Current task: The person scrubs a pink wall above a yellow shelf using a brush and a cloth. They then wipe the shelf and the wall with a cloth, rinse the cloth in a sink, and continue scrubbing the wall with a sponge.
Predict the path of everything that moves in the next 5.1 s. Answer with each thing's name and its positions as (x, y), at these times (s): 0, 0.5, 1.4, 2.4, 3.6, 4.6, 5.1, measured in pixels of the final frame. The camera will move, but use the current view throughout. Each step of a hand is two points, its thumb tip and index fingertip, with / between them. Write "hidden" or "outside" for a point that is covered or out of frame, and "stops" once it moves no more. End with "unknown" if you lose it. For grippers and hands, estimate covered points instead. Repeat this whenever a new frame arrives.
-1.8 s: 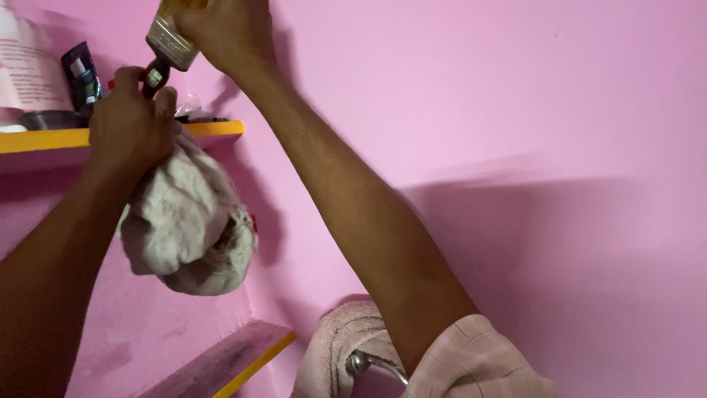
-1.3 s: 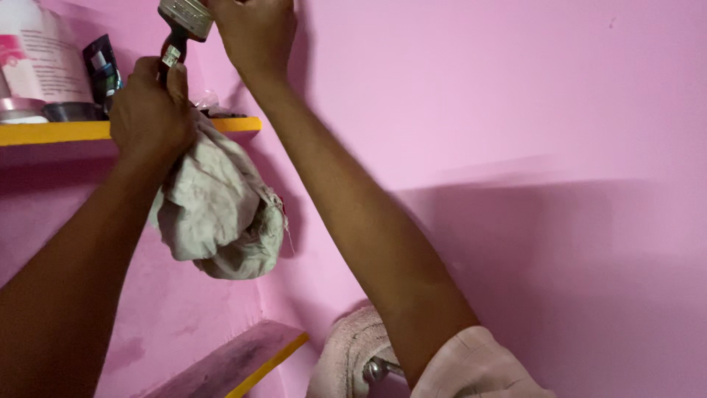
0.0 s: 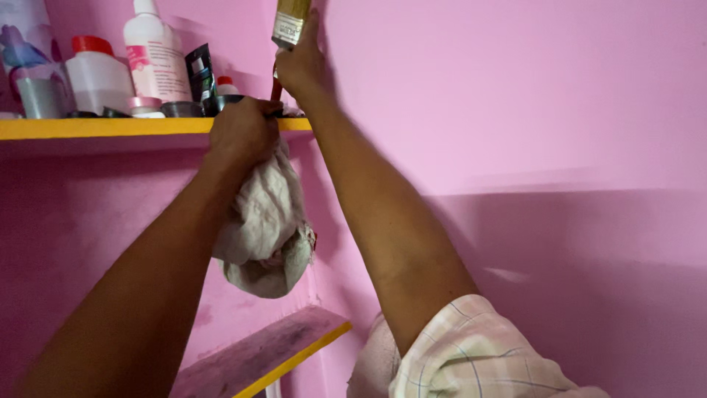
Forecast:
paintbrush with red handle: (285, 40) (311, 24) (278, 51) (268, 81) (292, 96) hidden hidden
off-white cloth: (265, 223) (271, 229) (255, 232) (254, 237) (234, 304) outside outside
left hand: (270, 117)/(281, 105) (276, 119)/(285, 113) (261, 123)/(270, 119) (261, 125)/(268, 110) (224, 162)/(229, 161) outside/(236, 397) outside
right hand: (285, 45)/(315, 5) (305, 26)/outside (272, 81)/(301, 40) (272, 98)/(278, 85) (225, 237)/(260, 192) (301, 383)/(283, 372) outside/(270, 385)

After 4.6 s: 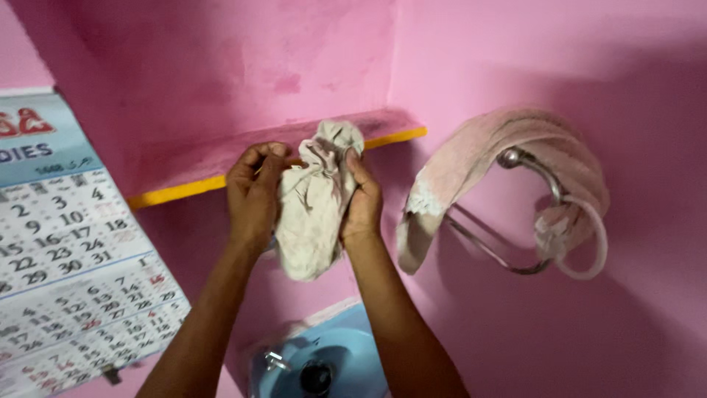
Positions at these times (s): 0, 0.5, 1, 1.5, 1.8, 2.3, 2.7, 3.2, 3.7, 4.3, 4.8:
off-white cloth: (313, 202) (288, 216) (286, 249) (285, 335) (300, 359) (310, 384) (300, 393) (290, 392) (288, 393) (294, 382) (284, 370)
black plastic tub: (316, 378) (316, 378) (316, 378) (316, 378) (316, 378) (316, 378) (305, 369) (303, 366) (300, 370) (364, 349) (337, 361)
left hand: (285, 154)/(290, 150) (250, 203)/(242, 191) (280, 243)/(286, 220) (280, 320)/(278, 298) (295, 338)/(294, 321) (308, 352)/(299, 338) (289, 359)/(287, 353) (270, 360)/(266, 353) (276, 357)/(273, 341) (282, 355)/(270, 333) (338, 356)/(298, 317)
right hand: (351, 157)/(335, 144) (329, 169)/(321, 152) (289, 237)/(294, 215) (297, 311)/(299, 292) (308, 331)/(306, 319) (311, 348)/(306, 344) (320, 358)/(320, 348) (330, 370)/(329, 363) (315, 369)/(313, 362) (317, 365)/(318, 358) (332, 359)/(332, 349)

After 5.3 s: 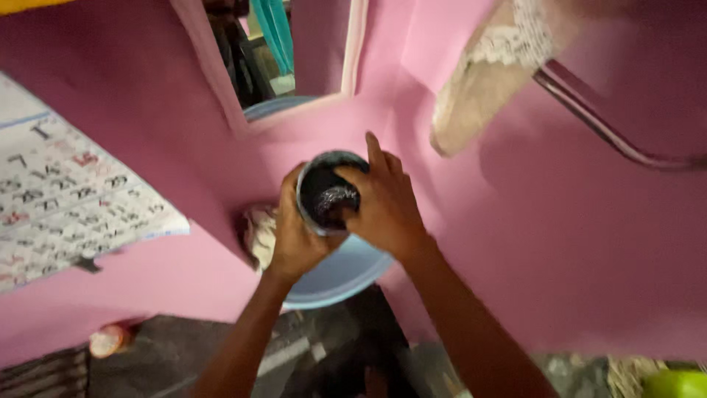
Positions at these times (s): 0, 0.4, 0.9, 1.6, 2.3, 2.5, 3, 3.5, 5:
black plastic tub: (330, 192) (330, 150) (293, 149) outside outside outside outside outside outside
left hand: (352, 219)/(305, 158) (356, 189)/(306, 118) (326, 196)/(276, 104) outside outside outside outside outside outside
right hand: (346, 207)/(337, 169) (356, 167)/(336, 137) (335, 160)/(326, 149) outside outside outside outside outside outside

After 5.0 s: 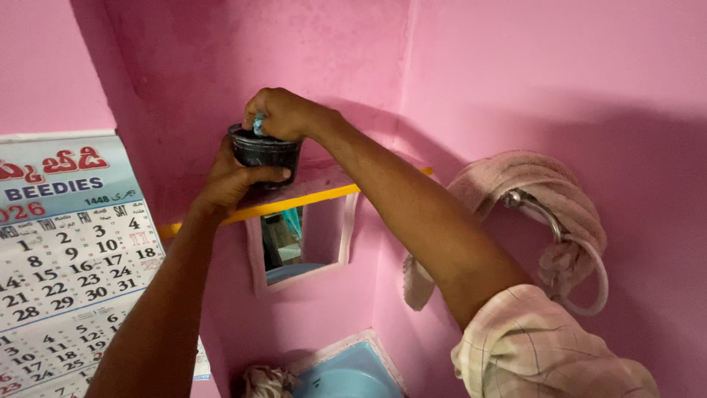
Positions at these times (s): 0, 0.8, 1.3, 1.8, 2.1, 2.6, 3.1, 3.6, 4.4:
black plastic tub: (265, 156) (280, 160) (286, 157) (284, 159) (282, 158) (265, 155) (229, 156) (228, 171) (254, 172)
blue-green scrub pad: (258, 124) (254, 123) (234, 111) (254, 124) (252, 119) (261, 97) (344, 128) (352, 173) (345, 183)
left hand: (284, 175)/(254, 132) (288, 178)/(261, 137) (289, 180)/(274, 142) (290, 181)/(268, 140) (292, 179)/(267, 138) (282, 176)/(257, 137) (260, 173)/(232, 134) (253, 191)/(240, 156) (280, 203)/(239, 168)
right hand: (266, 129)/(249, 128) (256, 125)/(256, 119) (251, 120)/(261, 119) (254, 124)/(259, 123) (253, 127)/(255, 123) (255, 93)/(252, 82) (347, 128)/(343, 121) (364, 174)/(354, 168) (360, 177)/(352, 171)

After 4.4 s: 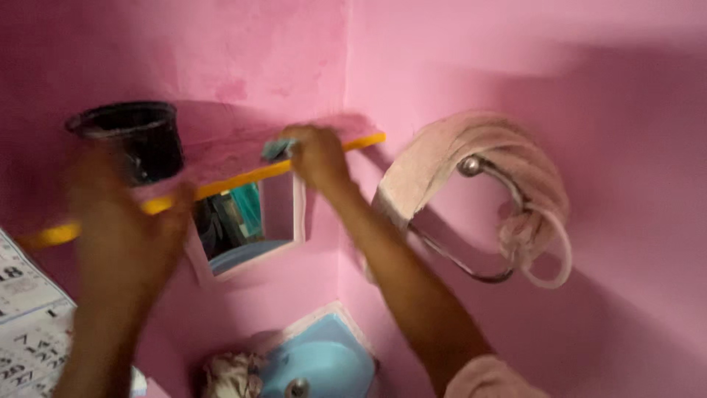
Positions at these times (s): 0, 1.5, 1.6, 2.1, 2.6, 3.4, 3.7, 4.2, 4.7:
blue-green scrub pad: (277, 149) (273, 152) (255, 178) (317, 136) (291, 128) (240, 140) (253, 129) (231, 146) (277, 127)
left hand: (194, 182)/(131, 144) (234, 135)/(231, 155) (239, 132)/(234, 150) (234, 116)/(236, 139) (235, 108)/(234, 134) (220, 91)/(211, 122) (214, 85)/(210, 117) (211, 95)/(213, 131) (216, 79)/(219, 124)
right hand: (294, 142)/(284, 135) (285, 158)/(273, 152) (277, 170)/(264, 160) (315, 143)/(309, 141) (303, 128)/(297, 125) (251, 140)/(259, 132) (263, 130)/(270, 123) (275, 140)/(278, 130) (280, 126)/(286, 121)

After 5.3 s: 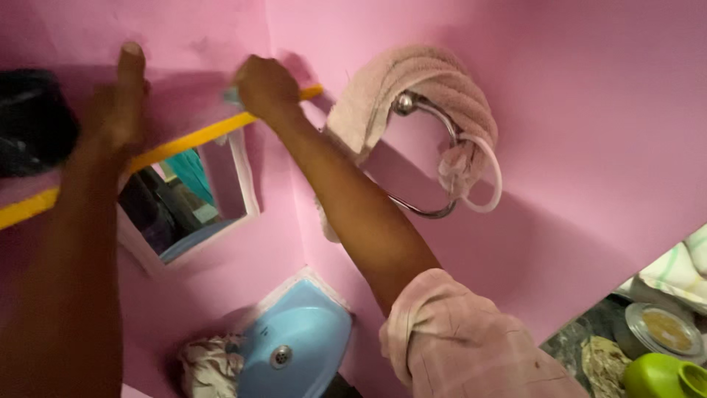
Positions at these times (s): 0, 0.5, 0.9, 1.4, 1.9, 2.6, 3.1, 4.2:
blue-green scrub pad: (232, 96) (236, 122) (265, 105) (244, 107) (256, 95) (230, 119) (239, 102) (187, 106)
left hand: (132, 47)/(151, 104) (153, 65)/(154, 107) (171, 68)/(183, 106) (207, 68)/(212, 107) (175, 58)/(195, 95) (177, 59)/(191, 104) (170, 66)/(178, 110) (87, 56)/(114, 88)
right hand: (222, 90)/(225, 97) (248, 109)/(240, 108) (261, 96)/(265, 103) (260, 85)/(269, 90) (263, 79)/(270, 76) (241, 106)/(253, 97) (236, 104)/(248, 98) (207, 88)/(214, 81)

